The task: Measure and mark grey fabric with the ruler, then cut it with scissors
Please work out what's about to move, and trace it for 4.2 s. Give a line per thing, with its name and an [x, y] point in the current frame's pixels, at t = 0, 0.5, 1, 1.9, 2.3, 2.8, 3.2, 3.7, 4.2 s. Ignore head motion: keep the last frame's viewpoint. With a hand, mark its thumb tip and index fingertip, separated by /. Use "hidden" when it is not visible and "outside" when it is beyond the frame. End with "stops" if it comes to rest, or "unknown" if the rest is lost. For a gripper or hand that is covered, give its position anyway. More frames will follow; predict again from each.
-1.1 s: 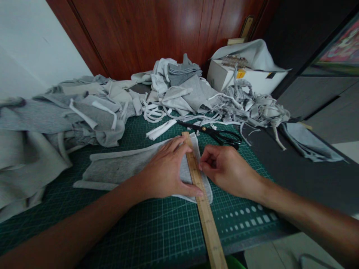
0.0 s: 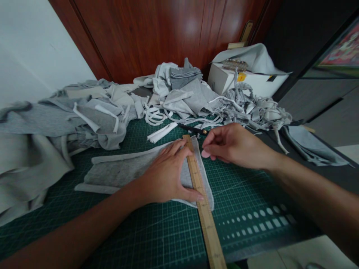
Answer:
wooden ruler: [204, 209] [203, 206] [203, 205] [202, 204] [202, 207] [204, 212] [205, 214] [213, 215] [233, 182]
pink tailor's chalk: [205, 153] [194, 149] [190, 132] [189, 128] [215, 119] [224, 128] stops
left hand: [201, 202]/[198, 159] [201, 204]/[197, 156] [201, 203]/[196, 157] [200, 204]/[195, 157] [200, 204]/[196, 159] [201, 207]/[197, 156] [201, 208]/[196, 149] [202, 206]/[196, 151] [199, 206]/[196, 148]
right hand: [205, 156]/[207, 157] [197, 147]/[193, 147] [191, 132]/[190, 126] [190, 128]/[188, 123] [214, 120]/[215, 119] [195, 162]/[207, 166] [192, 163]/[201, 168] [188, 159]/[195, 158] [193, 149]/[199, 152]

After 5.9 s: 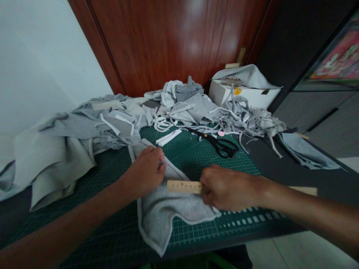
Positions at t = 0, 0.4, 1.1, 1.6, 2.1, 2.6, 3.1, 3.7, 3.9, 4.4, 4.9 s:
wooden ruler: [242, 190] [216, 149] [225, 153] [228, 152] [229, 152] [229, 152] [230, 152] [229, 153] [229, 153] [215, 140] [240, 150]
grey fabric panel: [160, 191] [163, 192] [174, 176] [177, 173] [176, 175] [176, 175] [175, 176] [176, 176] [176, 176] [177, 188] [186, 177]
left hand: [163, 163]/[164, 163] [170, 176]/[171, 161] [192, 187]/[190, 153] [189, 177]/[195, 177] [198, 207]/[200, 175] [195, 209]/[201, 174] [194, 207]/[203, 174] [197, 212]/[205, 173] [197, 213]/[203, 173] [194, 233]/[206, 196] [193, 183]/[199, 183]
right hand: [211, 200]/[218, 202] [179, 145]/[182, 147] [183, 145]/[190, 148] [191, 142]/[195, 145] [187, 148]/[202, 147] [192, 150]/[200, 147] [192, 150]/[200, 148] [192, 150]/[199, 146] [192, 150]/[199, 147] [186, 153]/[177, 148] [209, 157]/[210, 159]

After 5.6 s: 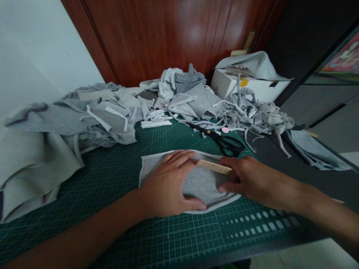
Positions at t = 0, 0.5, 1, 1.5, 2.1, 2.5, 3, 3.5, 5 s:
wooden ruler: [264, 182] [269, 186] [225, 200] [202, 207] [215, 211] [220, 209] [211, 214] [211, 212] [200, 219]
grey fabric panel: [194, 182] [194, 183] [194, 184] [192, 183] [192, 183] [192, 183] [192, 183] [192, 183] [200, 178]
left hand: [204, 212]/[200, 167] [208, 220]/[199, 155] [207, 219]/[202, 153] [203, 215]/[199, 154] [208, 215]/[201, 154] [208, 214]/[196, 151] [206, 215]/[198, 153] [203, 214]/[202, 155] [211, 214]/[204, 158]
right hand: [222, 188]/[220, 178] [223, 191]/[216, 160] [209, 125]/[215, 132] [190, 141]/[197, 144] [197, 166]/[195, 152] [205, 169]/[204, 152] [200, 178]/[194, 165] [206, 167]/[197, 165] [209, 209]/[201, 152]

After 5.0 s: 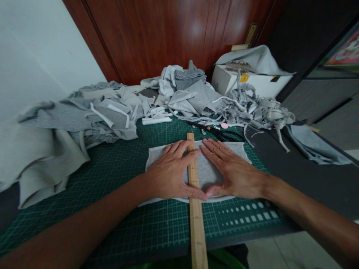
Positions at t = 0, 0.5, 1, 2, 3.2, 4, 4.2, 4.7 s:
wooden ruler: [196, 208] [200, 207] [204, 206] [205, 206] [207, 205] [206, 208] stops
left hand: [207, 203]/[202, 152] [199, 197]/[202, 155] [204, 199]/[203, 156] [199, 192]/[200, 151] [197, 201]/[198, 209] [191, 203]/[203, 214] [184, 208]/[205, 216] [191, 215]/[205, 215]
right hand: [206, 199]/[200, 147] [207, 190]/[199, 152] [210, 199]/[199, 149] [217, 211]/[198, 150] [219, 214]/[197, 151] [209, 199]/[197, 150] [210, 202]/[197, 150] [214, 215]/[196, 150]

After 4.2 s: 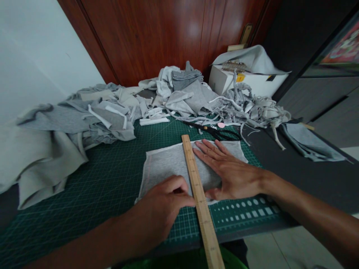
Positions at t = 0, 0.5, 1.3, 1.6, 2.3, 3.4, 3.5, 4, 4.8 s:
wooden ruler: [202, 207] [202, 208] [203, 201] [201, 202] [199, 202] [200, 198] stops
left hand: [180, 207]/[200, 214] [187, 213]/[200, 213] [204, 191]/[201, 167] [205, 198]/[199, 164] [201, 207]/[196, 160] [204, 199]/[196, 147] [204, 199]/[195, 148] [203, 198]/[195, 147] [201, 197]/[194, 147]
right hand: [206, 201]/[194, 150] [210, 213]/[192, 149] [212, 216]/[191, 149] [212, 218]/[191, 151] [214, 221]/[191, 145] [212, 220]/[194, 142] [212, 219]/[193, 143] [211, 215]/[191, 143] [212, 215]/[192, 143]

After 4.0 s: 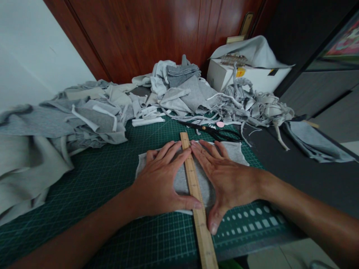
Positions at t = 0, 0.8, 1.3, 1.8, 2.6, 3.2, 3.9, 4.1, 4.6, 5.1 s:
left hand: [201, 209]/[192, 150] [199, 207]/[191, 150] [200, 211]/[194, 150] [202, 214]/[192, 151] [207, 217]/[193, 150] [205, 215]/[193, 150] stops
right hand: [211, 229]/[188, 146] [211, 228]/[189, 146] [212, 228]/[189, 147] [215, 230]/[189, 147] [215, 229]/[190, 147] [210, 220]/[190, 150] [212, 236]/[188, 149] stops

